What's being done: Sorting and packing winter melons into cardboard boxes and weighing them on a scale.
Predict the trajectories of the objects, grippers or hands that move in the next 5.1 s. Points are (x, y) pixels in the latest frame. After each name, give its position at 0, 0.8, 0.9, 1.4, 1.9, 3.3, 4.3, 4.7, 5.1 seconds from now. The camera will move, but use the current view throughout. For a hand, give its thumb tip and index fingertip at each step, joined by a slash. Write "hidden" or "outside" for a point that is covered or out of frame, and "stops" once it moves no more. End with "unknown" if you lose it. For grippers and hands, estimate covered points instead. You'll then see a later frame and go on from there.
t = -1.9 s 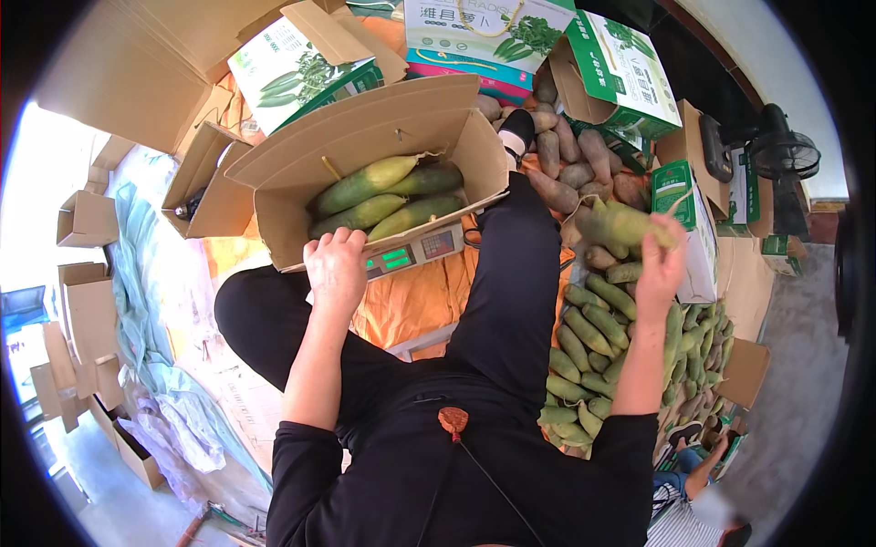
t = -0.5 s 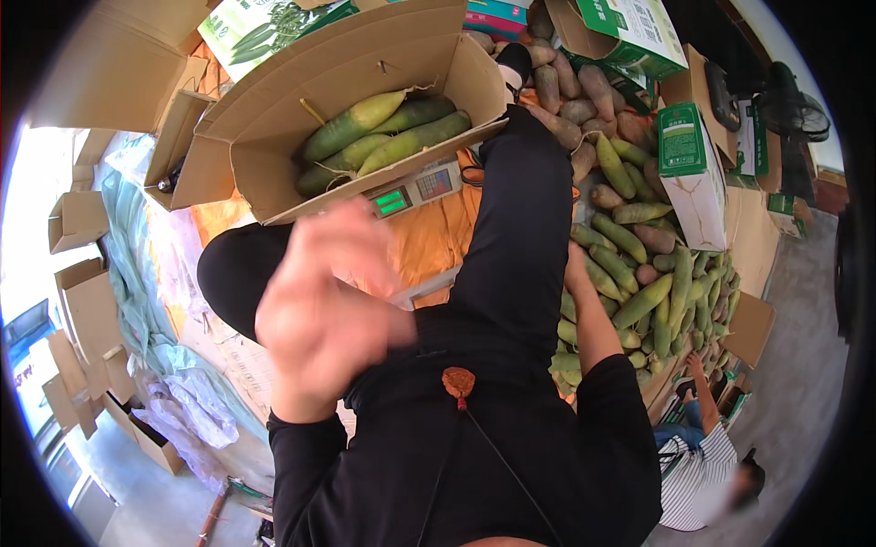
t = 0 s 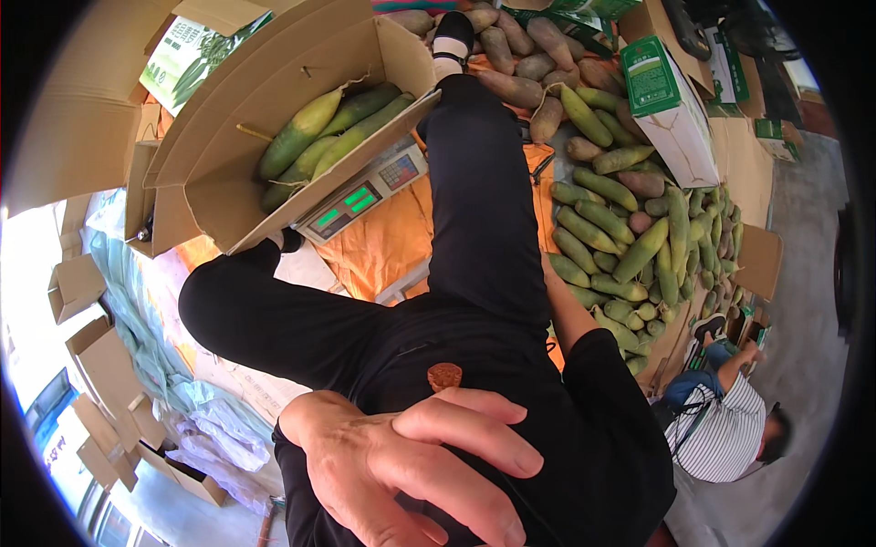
cardboard box of green radishes: (301, 137) (301, 137) (301, 137) (301, 137) (301, 137) (292, 130) (120, 302) (226, 390) (310, 413)
left hand: (450, 542)/outside (477, 496)/(448, 535) (471, 504)/outside (454, 471)/(452, 493) (152, 259)/(179, 247) (225, 202)/(220, 218) (141, 352)/(145, 356) (247, 439)/(252, 446) (317, 454)/(322, 457)
right hand: (517, 263)/(515, 260) (509, 273)/(509, 271) (510, 273)/(509, 272) (526, 276)/(526, 276) (540, 216)/(540, 221) (434, 59)/(446, 58) (169, 120)/(186, 117) (239, 310)/(245, 294) (299, 343)/(303, 335)

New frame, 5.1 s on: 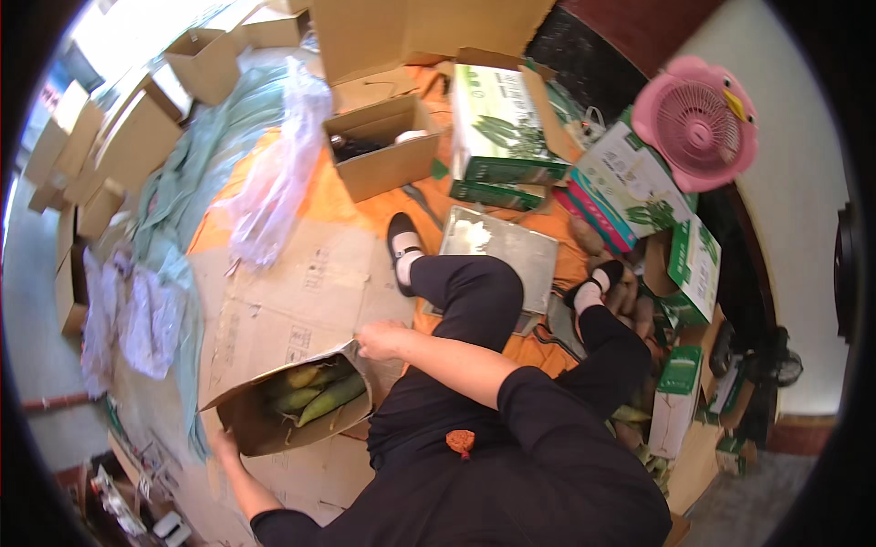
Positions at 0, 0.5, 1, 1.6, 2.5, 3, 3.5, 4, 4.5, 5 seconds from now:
cardboard box of green radishes: (292, 403) (317, 444) stops
green and white gift box with a green tab: (675, 401) (675, 401) (675, 401) (675, 401) (686, 406) (678, 401) (667, 415) (615, 436) (658, 423) (717, 328)
left hand: (225, 428)/(223, 433) (347, 366)/(344, 366) (377, 327)/(376, 320) (334, 335)/(333, 330) (346, 259)/(345, 252) (549, 262)/(557, 259) (539, 276)/(547, 273) (543, 284)/(550, 280) (550, 291)/(558, 289) (540, 290)/(547, 286)
right hand: (362, 355)/(365, 352) (347, 289)/(350, 288) (482, 243)/(481, 244) (606, 273)/(602, 270) (657, 399)/(668, 396) (603, 396)/(610, 390) (632, 397)/(652, 385) (567, 449)/(586, 436) (632, 443)/(633, 440) (682, 366)/(688, 361)

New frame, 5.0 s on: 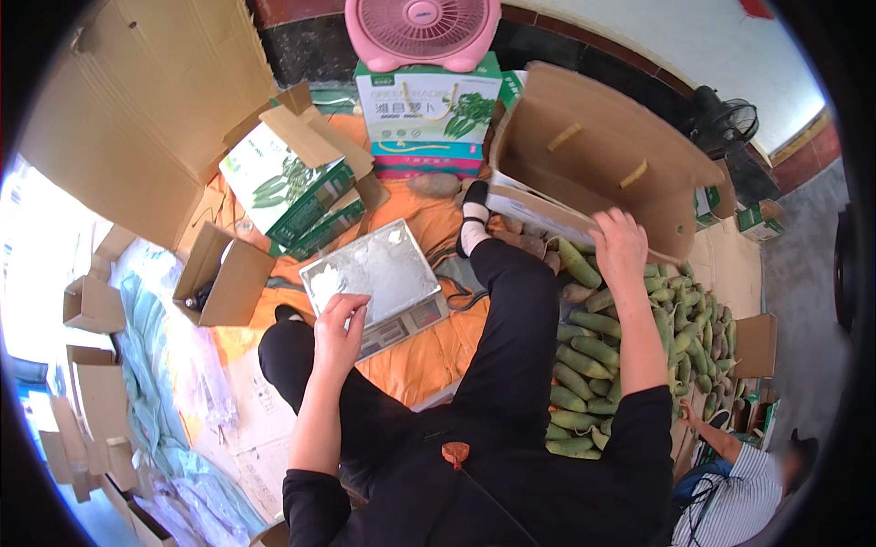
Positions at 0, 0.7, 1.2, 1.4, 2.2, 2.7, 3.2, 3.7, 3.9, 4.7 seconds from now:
green and white gift box with a green tab: (600, 164) (354, 250) (374, 251) (373, 253) (384, 250) (368, 257) (365, 256) (364, 257) (368, 256) (359, 259)
left hand: (361, 309)/(365, 300) (337, 317)/(339, 307) (337, 322)/(341, 312) (338, 326)/(341, 314) (343, 315)/(339, 290) (332, 317)/(327, 310) (332, 321)/(329, 311) (338, 323)/(337, 316) stops
right hand: (594, 235)/(596, 225) (384, 290)/(382, 293) (396, 291)/(390, 274) (442, 268)/(440, 252) (505, 387)/(508, 381) (539, 396)/(537, 396) (540, 401)/(538, 393) (547, 400)/(548, 392) (559, 397)/(559, 388) (595, 225)/(612, 190)

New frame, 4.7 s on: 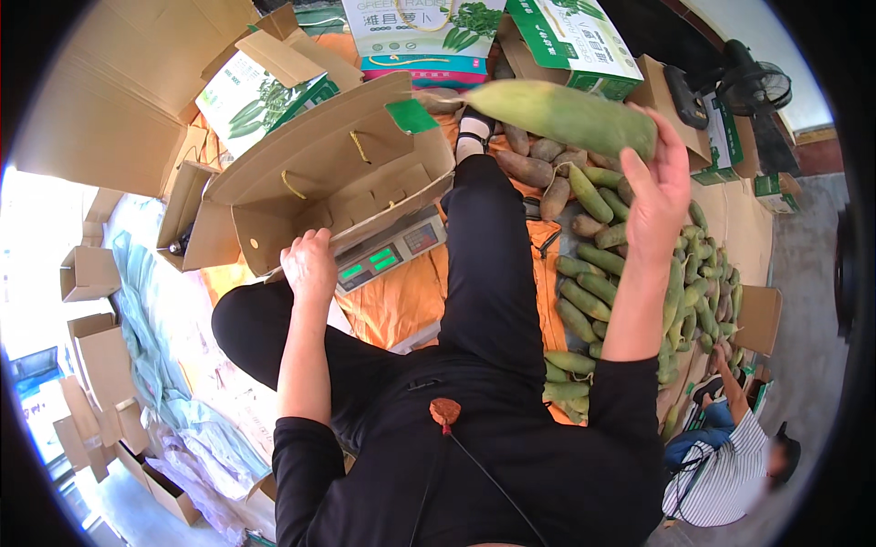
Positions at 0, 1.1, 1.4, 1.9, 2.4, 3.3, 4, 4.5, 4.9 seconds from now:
long green radish: (564, 118) hidden hidden hidden (402, 197) stops
slender green radish: (671, 294) (671, 294) (672, 290) (672, 285) (635, 228) (340, 216) (336, 200) stops
right hand: (622, 150)/(644, 112) (569, 144)/(575, 130) (661, 269)/(676, 260) (652, 308)/(678, 305) (632, 257)/(649, 240) (351, 209)/(337, 199) (479, 114)/(467, 93) (542, 263)/(547, 256) (508, 267)/(514, 252)

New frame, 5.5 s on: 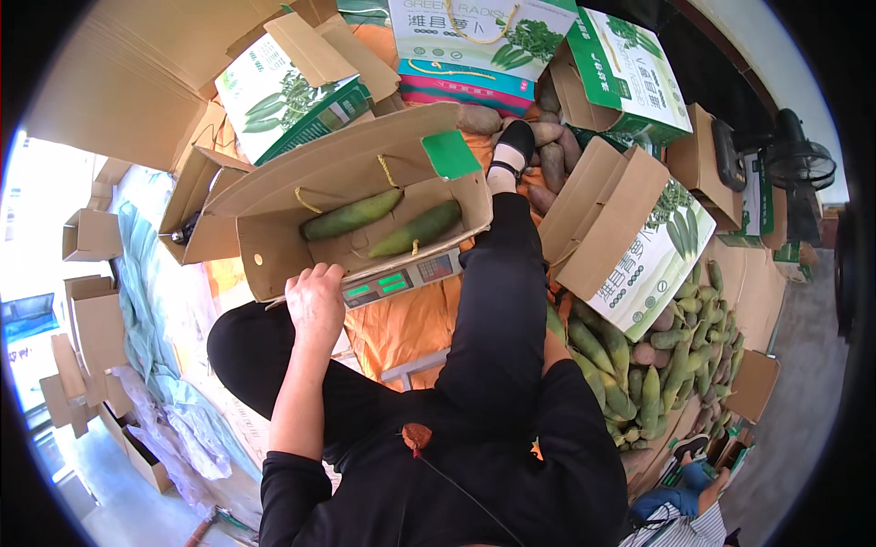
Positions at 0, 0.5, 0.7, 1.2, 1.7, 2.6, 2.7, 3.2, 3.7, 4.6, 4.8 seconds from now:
green and white gift box with a green tab: (359, 205) (361, 199) (359, 199) (339, 204) (350, 201) (330, 204) (369, 194) (348, 199) (349, 198) stops
white and green gift box with brown flaps: (627, 239) (627, 239) (627, 239) (627, 239) (627, 239) (610, 226) (638, 245) (645, 258) (644, 265) (662, 85) (662, 85)
short thick green radish: hidden (571, 307) (609, 276) (424, 198) stops
left hand: (335, 285)/(338, 280) (343, 278)/(347, 276) (342, 284)/(348, 276) (340, 275)/(342, 274) (338, 275)/(336, 271) (320, 284)/(320, 276) (350, 274)/(350, 266) (334, 278)/(333, 271) stops
right hand: (543, 276)/(546, 270) (553, 319)/(573, 297) (597, 295)/(633, 270) (414, 243)/(452, 169) (515, 210)/(531, 188) (531, 256)/(539, 264) (562, 273)/(572, 284) (612, 328)/(633, 338) (669, 344)/(672, 336) (636, 215)/(637, 208) (591, 290)/(589, 287)

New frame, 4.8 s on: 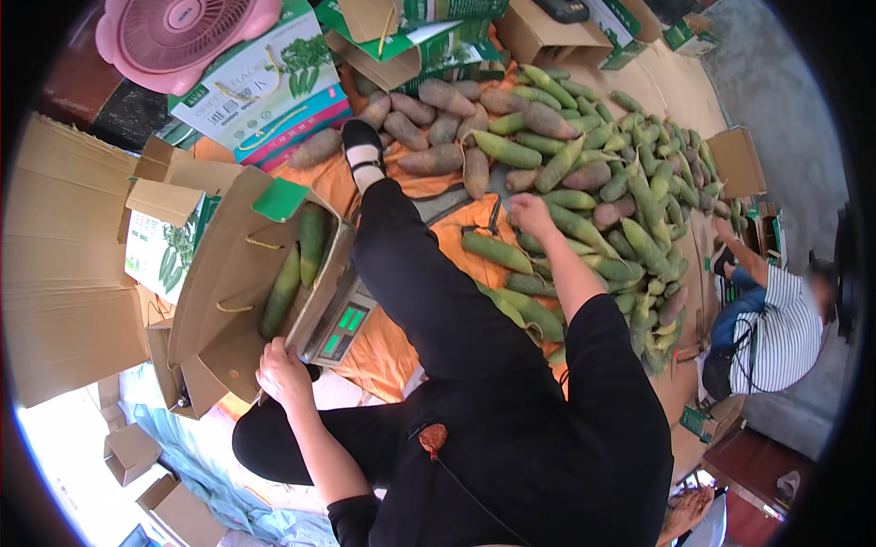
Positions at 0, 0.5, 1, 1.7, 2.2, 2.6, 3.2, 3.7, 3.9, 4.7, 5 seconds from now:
green and white gift box with a green tab: (260, 284) (260, 284) (264, 288) (265, 287) (257, 282) (250, 300) (268, 285) stops
green radish with a thin root: (495, 252) (490, 251) (492, 258) (420, 145) (267, 313) (300, 308) stops
plump green radish with a pale tip: hidden hidden hidden hidden hidden hidden (542, 317) (537, 294) (535, 284) (522, 234) (455, 154)
right hand: (511, 204)/(508, 202) (504, 262)/(506, 247) (498, 268)/(500, 247) (431, 181)/(429, 135) (271, 318)/(248, 304) (262, 285)/(248, 257) (530, 294)/(534, 283) (534, 329)/(541, 301) (529, 317)/(544, 300) (540, 259)/(543, 229) (496, 193)/(491, 148)

